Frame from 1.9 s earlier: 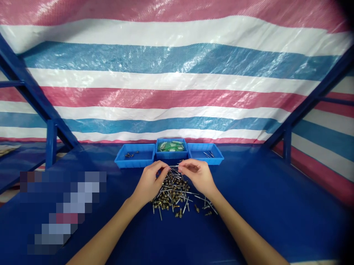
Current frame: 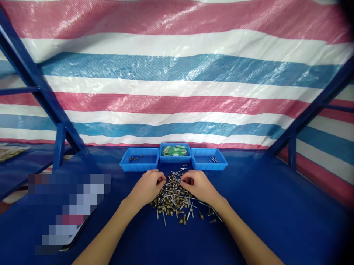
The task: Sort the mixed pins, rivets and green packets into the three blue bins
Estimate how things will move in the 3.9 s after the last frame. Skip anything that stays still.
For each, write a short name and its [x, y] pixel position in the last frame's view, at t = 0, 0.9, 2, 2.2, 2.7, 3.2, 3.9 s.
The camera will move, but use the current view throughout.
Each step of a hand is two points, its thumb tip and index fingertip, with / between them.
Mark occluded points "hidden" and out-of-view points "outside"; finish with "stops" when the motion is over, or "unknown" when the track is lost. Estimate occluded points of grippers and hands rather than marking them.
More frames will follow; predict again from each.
small brass rivet: [163, 179] [161, 160] hidden hidden hidden hidden hidden
left hand: [163, 180]/[166, 184] [159, 162]/[162, 160] [168, 179]/[174, 177] [168, 179]/[173, 178] [165, 180]/[169, 177] [163, 181]/[168, 180] [171, 174]/[170, 171]
right hand: [182, 182]/[180, 183] [186, 184]/[184, 186] [184, 175]/[183, 170] [182, 178]/[182, 175] [181, 178]/[183, 169] [171, 152]/[172, 145] [182, 181]/[179, 181]

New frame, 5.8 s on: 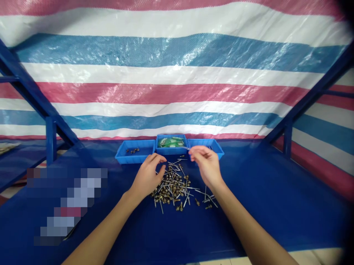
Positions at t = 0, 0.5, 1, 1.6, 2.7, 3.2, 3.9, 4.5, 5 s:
left hand: [163, 165]/[167, 163] [159, 170]/[163, 169] [161, 167]/[164, 168] [167, 163]/[165, 158] [168, 162]/[171, 165] [168, 164]/[168, 162] [160, 170]/[164, 171] [162, 166]/[163, 169] [164, 160]/[165, 163]
right hand: [192, 150]/[194, 149] [190, 152]/[191, 150] [176, 172]/[173, 172] [181, 173]/[176, 175] [178, 162]/[176, 164] [176, 164]/[176, 162] [182, 158]/[184, 156] [176, 167]/[173, 167] [176, 160]/[175, 169]

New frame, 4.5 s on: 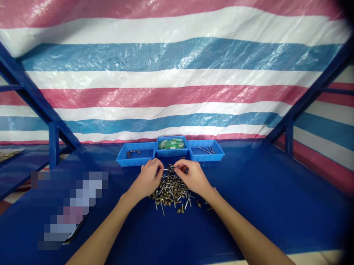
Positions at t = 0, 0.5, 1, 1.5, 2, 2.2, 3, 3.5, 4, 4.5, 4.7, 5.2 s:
silver metal pin: hidden [171, 165] [172, 164] [172, 163] [173, 162] [173, 162] [202, 150] hidden hidden hidden hidden hidden
left hand: [163, 168]/[164, 172] [165, 162]/[166, 165] [165, 162]/[166, 165] [166, 163]/[167, 165] [167, 164]/[168, 165] [167, 163]/[168, 165] [157, 174]/[159, 177] [164, 164]/[164, 166] [167, 166]/[167, 166] [151, 173]/[152, 172] [152, 175]/[152, 177] [161, 166]/[163, 168]
right hand: [176, 168]/[173, 169] [176, 161]/[175, 171] [177, 164]/[177, 169] [182, 164]/[176, 162] [182, 164]/[176, 162] [182, 163]/[177, 162] [209, 142]/[208, 142] [175, 166]/[175, 176] [176, 167]/[176, 170] [198, 146]/[195, 151] [188, 154]/[188, 158] [177, 163]/[177, 168]

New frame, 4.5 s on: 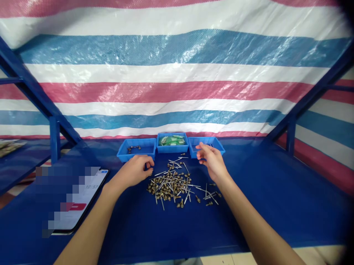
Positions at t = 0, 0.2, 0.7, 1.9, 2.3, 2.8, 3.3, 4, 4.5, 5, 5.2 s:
silver metal pin: hidden hidden hidden hidden [165, 167] [171, 164] [172, 162] hidden hidden hidden hidden
left hand: [151, 169]/[153, 168] [152, 171]/[152, 172] [161, 162]/[164, 164] [160, 171]/[162, 172] [162, 165]/[164, 169] [171, 165]/[170, 163] [171, 165]/[169, 165] [157, 173]/[158, 174] [156, 170]/[162, 172] [165, 158]/[166, 158] [167, 158]/[167, 158]
right hand: [199, 143]/[196, 148] [188, 150]/[188, 154] [178, 159]/[177, 164] [201, 143]/[203, 142] [174, 165]/[172, 168] [173, 162]/[174, 173] [175, 164]/[172, 164] [180, 155]/[177, 159] [177, 158]/[176, 163] [174, 161]/[172, 167] [177, 157]/[173, 165]

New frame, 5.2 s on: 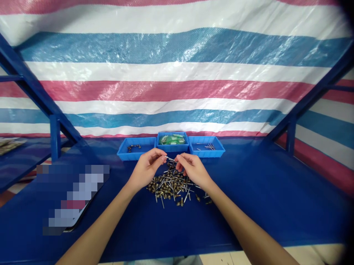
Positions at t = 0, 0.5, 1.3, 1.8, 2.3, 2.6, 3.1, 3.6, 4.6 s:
silver metal pin: hidden hidden hidden [166, 166] [171, 161] [171, 161] [171, 160] [201, 146] hidden
left hand: [167, 157]/[167, 157] [170, 161]/[169, 160] [164, 170]/[165, 172] [162, 165]/[164, 169] [168, 161]/[169, 162] [169, 161]/[168, 161] [168, 161]/[168, 161] [158, 182]/[160, 175] [155, 159]/[156, 160]
right hand: [176, 156]/[173, 164] [175, 160]/[174, 166] [191, 146]/[190, 147] [175, 163]/[173, 166] [175, 160]/[176, 169] [174, 161]/[173, 163] [175, 161]/[175, 165] [203, 140]/[203, 143] [179, 165]/[177, 166]

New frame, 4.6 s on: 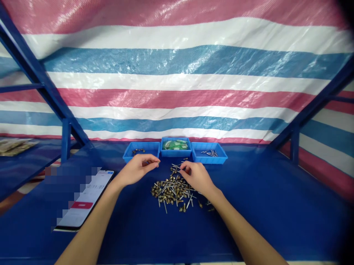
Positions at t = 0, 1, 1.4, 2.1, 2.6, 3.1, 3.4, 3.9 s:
silver metal pin: [178, 169] [179, 169] [177, 167] [176, 166] [178, 161] hidden hidden hidden
left hand: [159, 164]/[161, 164] [174, 171]/[178, 168] [174, 170]/[175, 173] [172, 168]/[174, 168] [171, 169]/[174, 167] [169, 172]/[173, 172] [170, 168]/[173, 168] [169, 164]/[170, 163]
right hand: [182, 170]/[180, 172] [181, 166]/[179, 168] [180, 165]/[179, 165] [179, 167]/[180, 166] [185, 161]/[185, 159] [199, 151]/[198, 149] [182, 170]/[178, 169] [180, 172]/[176, 174]

